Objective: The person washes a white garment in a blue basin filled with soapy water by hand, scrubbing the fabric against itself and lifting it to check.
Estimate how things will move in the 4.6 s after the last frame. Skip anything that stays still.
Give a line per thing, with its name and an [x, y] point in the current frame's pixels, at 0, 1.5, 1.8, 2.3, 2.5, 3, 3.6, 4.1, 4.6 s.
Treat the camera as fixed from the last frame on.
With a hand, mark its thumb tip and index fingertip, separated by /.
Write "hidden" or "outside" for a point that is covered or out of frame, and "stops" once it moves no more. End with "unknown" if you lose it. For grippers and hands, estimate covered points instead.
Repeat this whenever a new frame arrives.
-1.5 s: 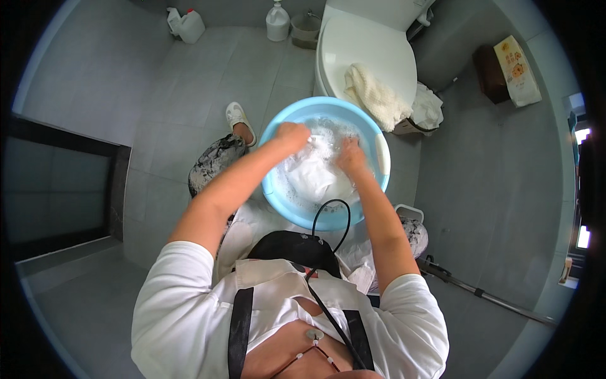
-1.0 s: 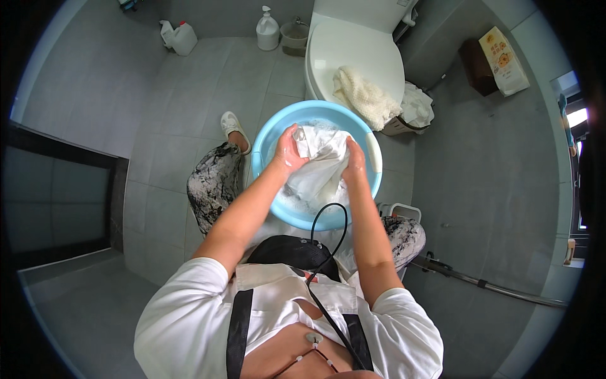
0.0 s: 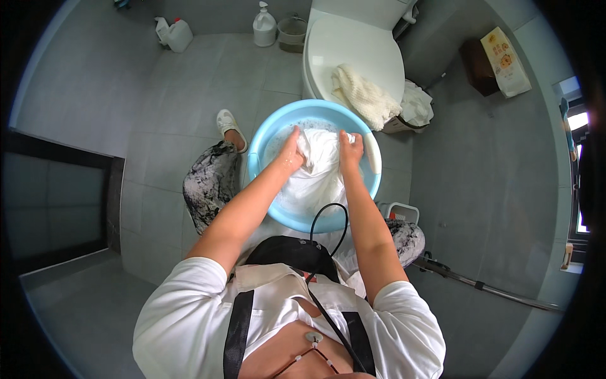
white garment: [319, 166] [320, 172] [319, 180] [323, 162] [327, 169] [330, 165] [313, 167] [318, 162] [307, 186]
left hand: [301, 127]/[312, 131] [316, 124]/[322, 135] [316, 130]/[327, 137] [314, 106]/[316, 111] [321, 100]/[323, 99] [314, 117]/[331, 131] [277, 120]/[281, 118] [302, 131]/[283, 117] [304, 157]/[300, 146]
right hand: [340, 133]/[349, 134] [313, 146]/[315, 142] [317, 139]/[320, 141] [363, 153]/[358, 144] [365, 152]/[346, 146] [351, 143]/[340, 137] [358, 157]/[356, 154] [346, 137]/[355, 127] [317, 171]/[324, 158]

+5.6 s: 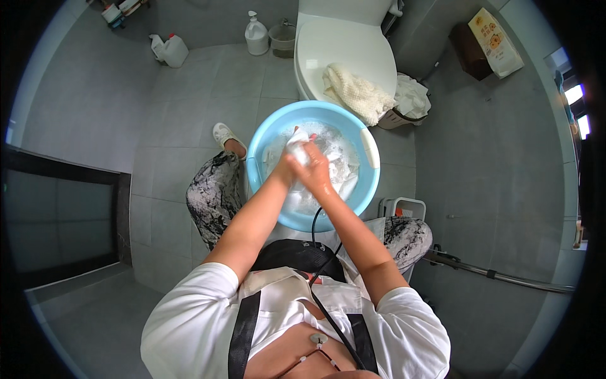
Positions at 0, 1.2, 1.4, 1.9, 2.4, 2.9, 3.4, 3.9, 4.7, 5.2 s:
white garment: [313, 171] [310, 191] [311, 193] [313, 174] [315, 175] [317, 177] [309, 174] [304, 188] [321, 172] [317, 177]
left hand: [294, 128]/[310, 135] [307, 165]/[301, 155] [309, 165]/[305, 157] [299, 148]/[293, 144] [309, 133]/[318, 132] [316, 134]/[327, 140] [305, 166]/[293, 147] [300, 168]/[297, 163] [293, 150]/[304, 151] [299, 141]/[316, 146]
right hand: [294, 155]/[302, 147] [316, 175]/[317, 161] [314, 168]/[314, 153] [335, 153]/[339, 148] [309, 149]/[312, 144] [312, 142]/[320, 142] [325, 163]/[327, 147] [327, 173]/[327, 168] [288, 169]/[296, 159] [300, 154]/[307, 151]

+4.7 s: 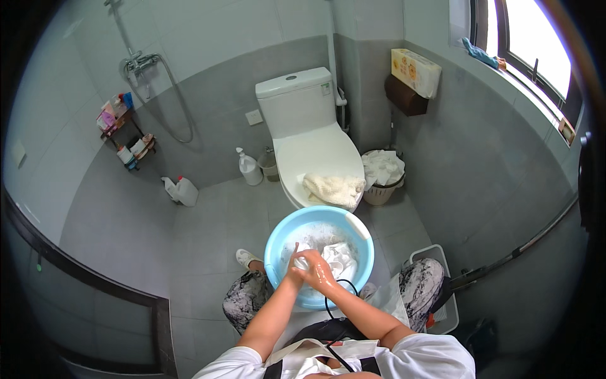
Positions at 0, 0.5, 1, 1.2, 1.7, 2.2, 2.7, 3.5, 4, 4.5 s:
white garment: [328, 261] [326, 265] [314, 265] [316, 281] [324, 260] [324, 265] [333, 266] [328, 266] [319, 258] [328, 262]
left hand: [301, 252]/[311, 250] [304, 244]/[318, 243] [313, 253]/[307, 250] [319, 265]/[309, 257] [297, 240]/[318, 241] [319, 250]/[329, 251] [333, 246]/[342, 245] [317, 252]/[315, 247] [312, 236]/[322, 234] [313, 234]/[324, 235]
right hand: [297, 266]/[302, 256] [305, 252]/[310, 248] [325, 252]/[329, 243] [330, 267]/[328, 257] [305, 262]/[302, 258] [304, 259]/[308, 254] [325, 239]/[330, 240] [336, 251]/[336, 243] [309, 251]/[314, 244] [321, 232]/[328, 231]

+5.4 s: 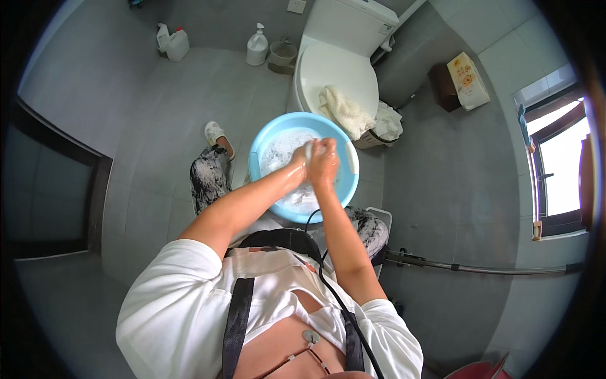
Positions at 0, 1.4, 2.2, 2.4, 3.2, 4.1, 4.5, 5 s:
white garment: [306, 180] [311, 164] [307, 172] [311, 169] [300, 175] [311, 169] [310, 159] [308, 164]
left hand: [313, 140]/[325, 146] [299, 133]/[303, 134] [314, 132]/[323, 137] [315, 131]/[320, 135] [293, 179]/[297, 157] [298, 148]/[298, 143] [302, 133]/[314, 137] [306, 137]/[314, 143]
right hand: [315, 144]/[320, 146] [332, 143]/[333, 140] [313, 140]/[318, 139] [317, 136]/[319, 138] [307, 176]/[313, 159] [340, 147]/[335, 150] [315, 147]/[321, 144] [313, 143]/[316, 143]

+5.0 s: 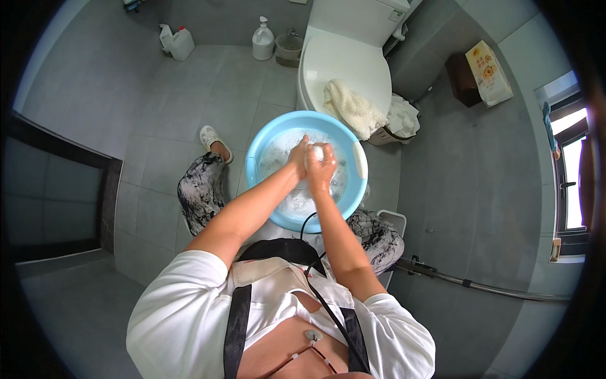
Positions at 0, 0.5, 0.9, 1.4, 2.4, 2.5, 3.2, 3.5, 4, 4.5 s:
white garment: [310, 171] [306, 173] [304, 194] [312, 172] [317, 171] [313, 171] [302, 197] [305, 184] [315, 172] [317, 175]
left hand: [308, 139]/[317, 145] [297, 151]/[289, 143] [293, 179]/[295, 166] [306, 141]/[310, 145] [310, 143]/[315, 149] [303, 140]/[306, 147] [292, 182]/[293, 172] [292, 170]/[294, 162] [301, 150]/[307, 150] [317, 141]/[321, 147]
right hand: [313, 148]/[317, 147] [328, 159]/[333, 156] [316, 183]/[321, 175] [337, 155]/[332, 155] [342, 148]/[340, 154] [344, 149]/[342, 155] [313, 185]/[317, 171] [321, 175]/[321, 163] [340, 155]/[341, 149] [325, 151]/[330, 153]

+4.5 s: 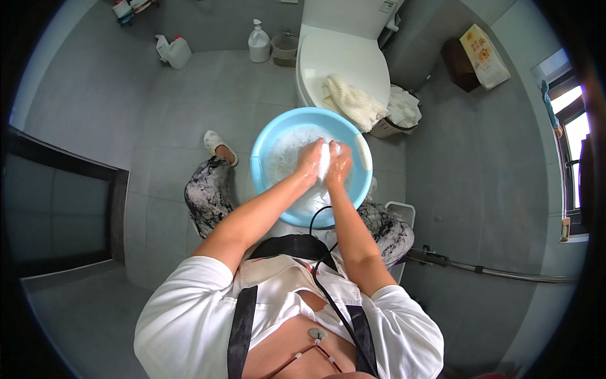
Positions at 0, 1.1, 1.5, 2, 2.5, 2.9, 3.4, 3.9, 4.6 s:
white garment: [321, 171] [308, 186] [309, 180] [309, 167] [317, 166] [313, 175] [312, 171] [308, 180] [318, 171]
left hand: [317, 137]/[322, 142] [300, 181]/[300, 158] [293, 175]/[293, 166] [298, 145]/[306, 143] [310, 141]/[320, 144] [314, 147]/[321, 151] [295, 168]/[295, 166] [292, 175]/[292, 167] [302, 154]/[302, 151]
right hand: [326, 146]/[332, 147] [315, 180]/[324, 168] [329, 168]/[331, 164] [327, 155]/[333, 147] [325, 149]/[330, 147] [319, 146]/[324, 147] [335, 173]/[335, 165] [323, 185]/[327, 174] [344, 157]/[343, 151]

